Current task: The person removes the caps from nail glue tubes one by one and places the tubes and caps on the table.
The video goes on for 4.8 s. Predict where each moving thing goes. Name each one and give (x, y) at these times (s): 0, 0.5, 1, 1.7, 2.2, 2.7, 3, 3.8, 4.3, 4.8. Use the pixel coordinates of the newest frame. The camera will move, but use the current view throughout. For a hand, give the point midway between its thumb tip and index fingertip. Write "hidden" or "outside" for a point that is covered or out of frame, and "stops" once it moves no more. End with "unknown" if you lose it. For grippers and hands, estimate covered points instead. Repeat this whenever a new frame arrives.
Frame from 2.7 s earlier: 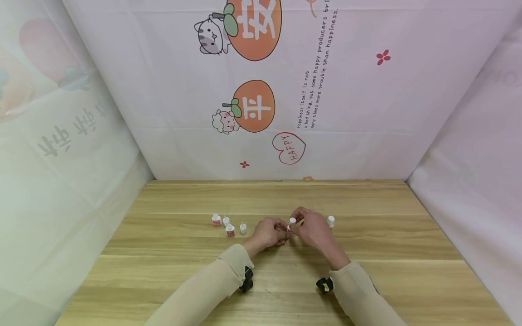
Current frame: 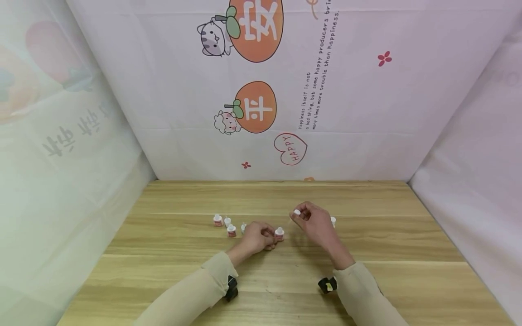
pink-labeled nail glue bottle: (279, 235) (271, 236) (262, 239) (253, 239) stops
white glue cap with brush: (297, 213) (291, 216) (285, 221) (277, 224) (268, 229) (265, 234) stops
left hand: (282, 238) (274, 240) (265, 243) (255, 243) (252, 244) (252, 244) (251, 245) (250, 245) (245, 249) (251, 255)
right hand: (298, 214) (293, 218) (286, 221) (277, 224) (272, 230) (270, 236) (269, 238) (272, 237) (279, 239) (287, 241)

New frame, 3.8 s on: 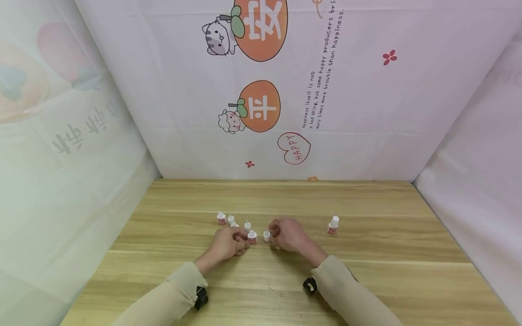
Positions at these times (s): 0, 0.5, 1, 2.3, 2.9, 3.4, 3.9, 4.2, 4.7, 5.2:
left hand: (253, 243) (248, 247) (254, 253) (285, 260) (295, 256) (300, 250) (306, 247) (307, 245) (310, 244) (311, 241)
right hand: (275, 236) (282, 237) (290, 239) (308, 241) (313, 242) (319, 242) (327, 241) (333, 240) (341, 235) (346, 229)

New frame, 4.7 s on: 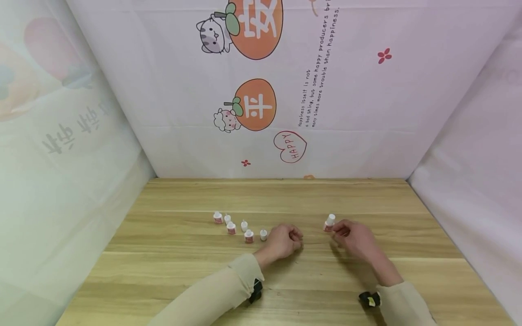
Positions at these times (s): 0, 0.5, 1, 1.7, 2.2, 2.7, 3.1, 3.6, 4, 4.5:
pink-labeled nail glue bottle: (329, 225) (329, 225) (329, 225) (329, 225) (321, 227) (311, 229) stops
white glue cap with brush: (332, 217) (332, 217) (332, 217) (331, 217) (323, 219) (314, 221) stops
left hand: (306, 242) (307, 239) (309, 234) stops
right hand: (337, 233) (342, 227) (339, 219) (334, 218) (326, 220) (317, 222) stops

